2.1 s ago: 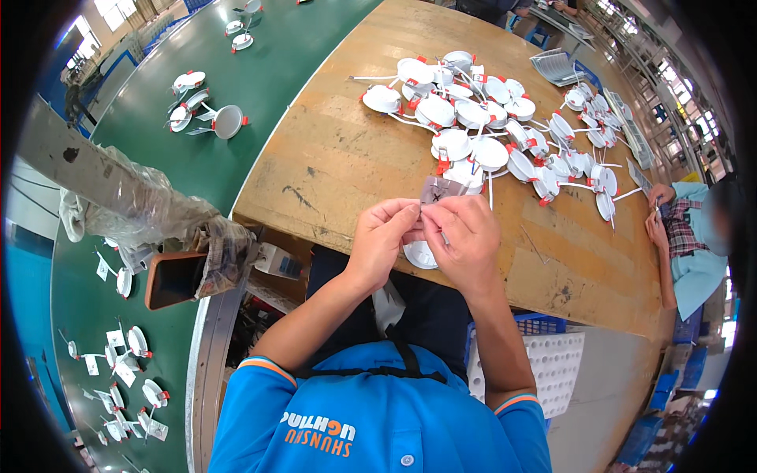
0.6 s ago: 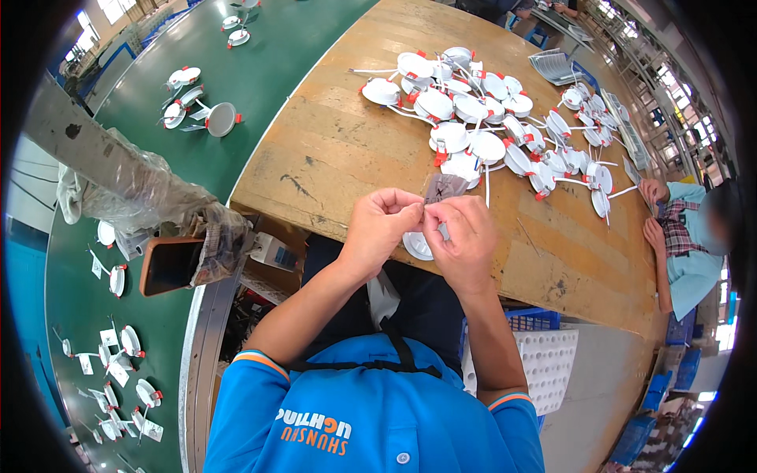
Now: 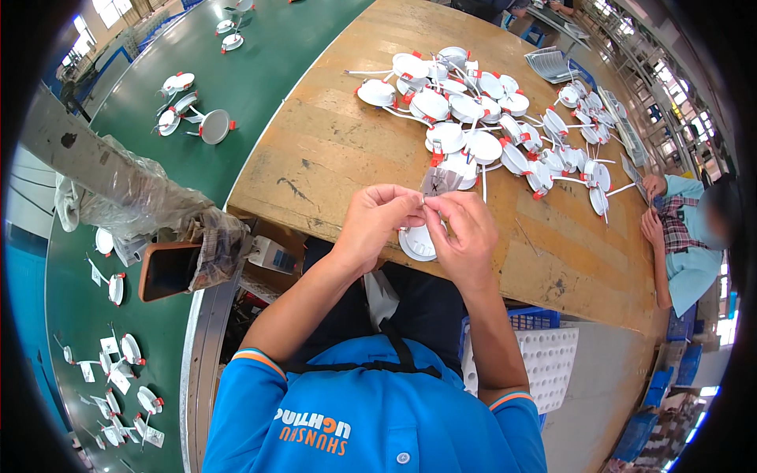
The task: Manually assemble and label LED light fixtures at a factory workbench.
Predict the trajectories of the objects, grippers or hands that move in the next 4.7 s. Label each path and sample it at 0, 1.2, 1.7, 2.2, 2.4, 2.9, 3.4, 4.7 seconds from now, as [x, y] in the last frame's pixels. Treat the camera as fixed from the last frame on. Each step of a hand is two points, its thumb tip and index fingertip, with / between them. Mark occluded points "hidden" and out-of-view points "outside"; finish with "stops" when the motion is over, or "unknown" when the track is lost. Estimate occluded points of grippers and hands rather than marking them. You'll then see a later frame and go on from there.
white round LED downlight with red clips and labelled cable: [419, 241] [415, 240] [416, 234] [412, 233] [411, 227] [405, 186] [417, 199] [421, 202]
left hand: [418, 197]/[424, 201] [411, 203]/[411, 203] [403, 201]/[406, 204] [391, 194]/[394, 192] [401, 210]/[395, 187] [404, 204]/[411, 198] [407, 219]/[414, 211] [415, 228]/[424, 221]
right hand: [431, 210]/[437, 202] [421, 211]/[428, 207] [453, 199]/[458, 188] [435, 158]/[431, 155] [453, 161]/[446, 163] [454, 233]/[450, 229] [459, 259]/[453, 252] [514, 235]/[520, 230]

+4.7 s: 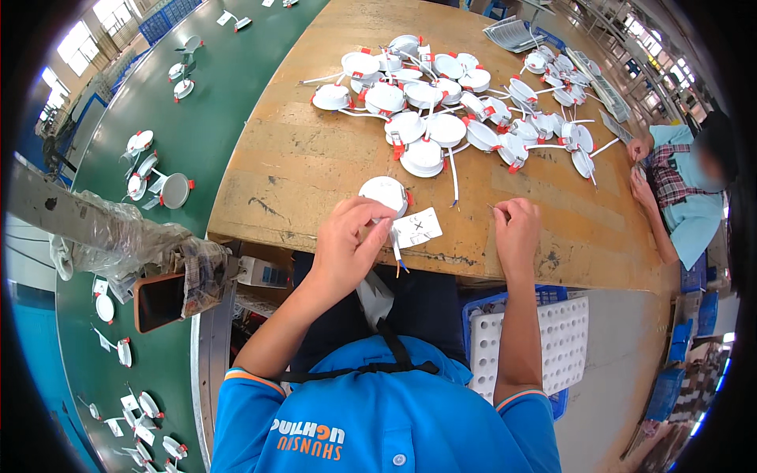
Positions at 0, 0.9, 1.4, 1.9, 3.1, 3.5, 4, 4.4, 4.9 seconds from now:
white round LED downlight with red clips and labelled cable: [383, 197] [383, 199] [389, 212] [397, 216] [395, 221] [392, 218] [389, 220] [384, 218] [392, 217]
thin metal hex key: [492, 209] [454, 224] [475, 219] stops
left hand: [383, 224]/[390, 216] [394, 245]/[394, 231] [392, 261]/[391, 256] [377, 273]/[380, 263] [365, 247]/[369, 248] [367, 251]/[370, 251] [372, 256]/[378, 255] [388, 266]/[394, 261] [381, 274]/[386, 272]
right hand: [499, 212]/[504, 206] [458, 225]/[460, 216] [402, 237]/[390, 234] [388, 269]/[385, 261] [437, 220]/[437, 218] [435, 222]/[435, 219] [434, 225]/[434, 222] [408, 265]/[403, 248] [401, 274]/[398, 269]

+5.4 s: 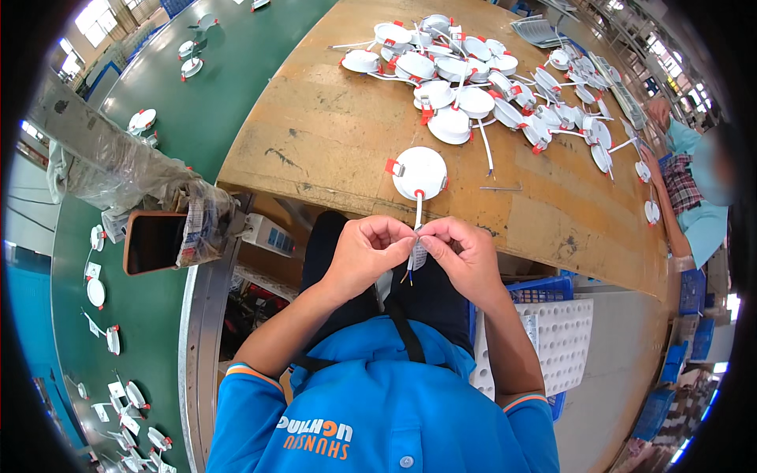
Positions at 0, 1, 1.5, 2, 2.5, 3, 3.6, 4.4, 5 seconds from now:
white round LED downlight with red clips and labelled cable: [419, 173] [413, 173] [400, 173] [390, 163] [389, 163] [388, 162] [391, 170] [400, 182] [386, 186]
left hand: [412, 243]/[413, 240] [412, 245]/[414, 246] [416, 229]/[414, 231] [399, 189]/[405, 192] [394, 201]/[393, 202] [390, 204]/[388, 203] [415, 234]/[409, 234] [431, 262]/[430, 258] [426, 242]/[421, 238]
right hand: [426, 242]/[425, 236] [427, 249]/[427, 241] [431, 231]/[433, 221] [417, 191]/[418, 186] [409, 196]/[410, 190] [402, 202]/[401, 194] [433, 230]/[429, 234] [447, 261]/[447, 261] [441, 240]/[439, 246]

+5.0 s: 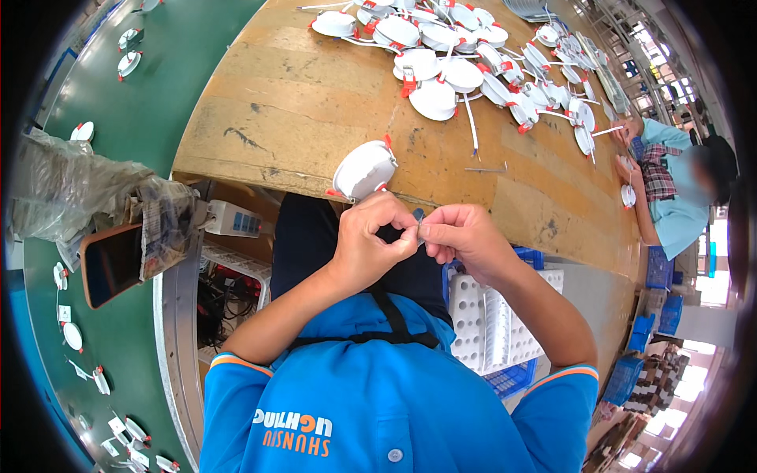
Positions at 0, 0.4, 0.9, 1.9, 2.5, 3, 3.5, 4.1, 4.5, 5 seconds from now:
white round LED downlight with red clips and labelled cable: [364, 169] [377, 154] [376, 152] [360, 160] [356, 154] [367, 137] [361, 154] [361, 140] [352, 130] [360, 127]
left hand: [409, 230]/[405, 228] [411, 224]/[412, 221] [412, 224]/[408, 223] [405, 223]/[406, 216] [395, 219]/[394, 219] [397, 206]/[398, 206] [406, 213]/[404, 213] [390, 195]/[393, 200] [372, 189]/[375, 195] [377, 188]/[377, 198]
right hand: [427, 231]/[424, 235] [431, 223]/[431, 227] [431, 223]/[430, 227] [420, 217]/[428, 224] [407, 217]/[411, 222] [418, 200]/[426, 221] [414, 201]/[415, 216] [401, 188]/[406, 199] [400, 185]/[407, 199] [401, 210]/[395, 199]

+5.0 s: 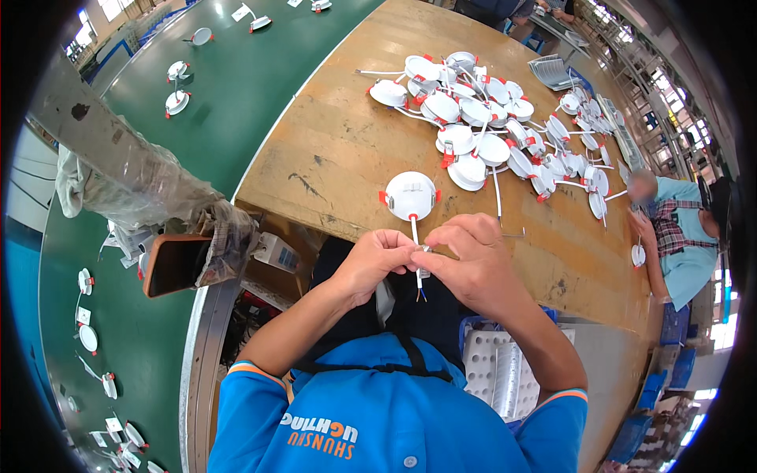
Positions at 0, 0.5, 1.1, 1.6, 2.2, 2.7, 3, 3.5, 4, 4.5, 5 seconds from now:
white round LED downlight with red clips and labelled cable: [410, 195] [412, 194] [409, 195] [410, 210] [411, 215] [408, 214] [408, 218] [407, 220] [409, 237] [406, 239] [410, 222]
left hand: [418, 248]/[417, 255] [419, 252]/[418, 251] [416, 249]/[419, 229] [408, 231]/[419, 216] [409, 233]/[419, 214] [406, 229]/[406, 222] [403, 231]/[404, 224] [415, 237]/[413, 230] [411, 228]/[407, 226] [400, 195]/[401, 196] [408, 191]/[406, 188]
right hand: [439, 268]/[435, 259] [430, 263]/[424, 254] [432, 264]/[427, 262] [435, 241]/[438, 233] [422, 227]/[426, 219] [419, 231]/[431, 225] [418, 232]/[429, 226] [431, 233]/[431, 219] [436, 231]/[446, 231] [447, 217]/[457, 205] [437, 207]/[446, 165]

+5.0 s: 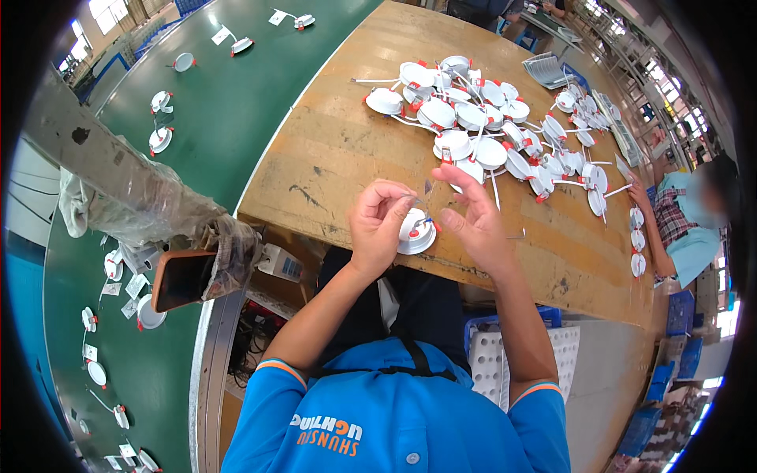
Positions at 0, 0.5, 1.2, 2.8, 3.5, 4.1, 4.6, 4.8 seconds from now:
white round LED downlight with red clips and labelled cable: [413, 232] [403, 226] [419, 218] [392, 368] [382, 343] [395, 334] [412, 351] [412, 349]
left hand: [410, 201]/[407, 198] [393, 184]/[391, 185] [370, 176]/[370, 171] [367, 324]/[391, 321] [373, 317]/[376, 317] [399, 312]/[375, 277] [426, 319]/[425, 315] [426, 315]/[425, 318]
right hand: [440, 216]/[447, 173] [439, 209]/[445, 203] [462, 216]/[464, 209] [401, 330]/[399, 328] [399, 318]/[398, 317] [432, 314]/[432, 310] [453, 329]/[454, 324] [456, 329]/[453, 322]

